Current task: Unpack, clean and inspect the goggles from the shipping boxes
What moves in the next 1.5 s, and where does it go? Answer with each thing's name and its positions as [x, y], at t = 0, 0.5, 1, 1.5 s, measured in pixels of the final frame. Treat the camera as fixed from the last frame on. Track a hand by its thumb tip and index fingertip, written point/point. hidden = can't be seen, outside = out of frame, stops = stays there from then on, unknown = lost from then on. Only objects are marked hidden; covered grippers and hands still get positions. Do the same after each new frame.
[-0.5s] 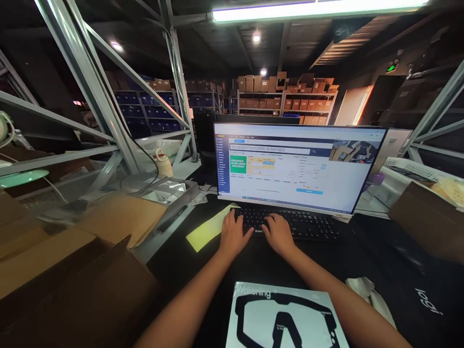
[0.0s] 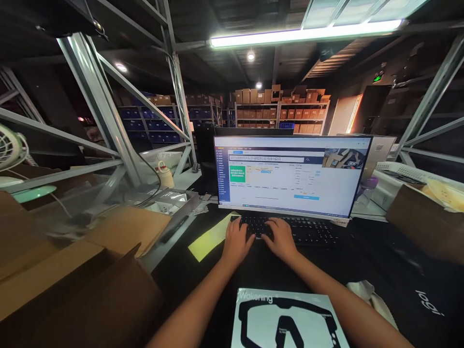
right hand: [266, 234]/[265, 225] [277, 225]/[286, 218] [273, 228]/[275, 220] [264, 229]/[263, 225]

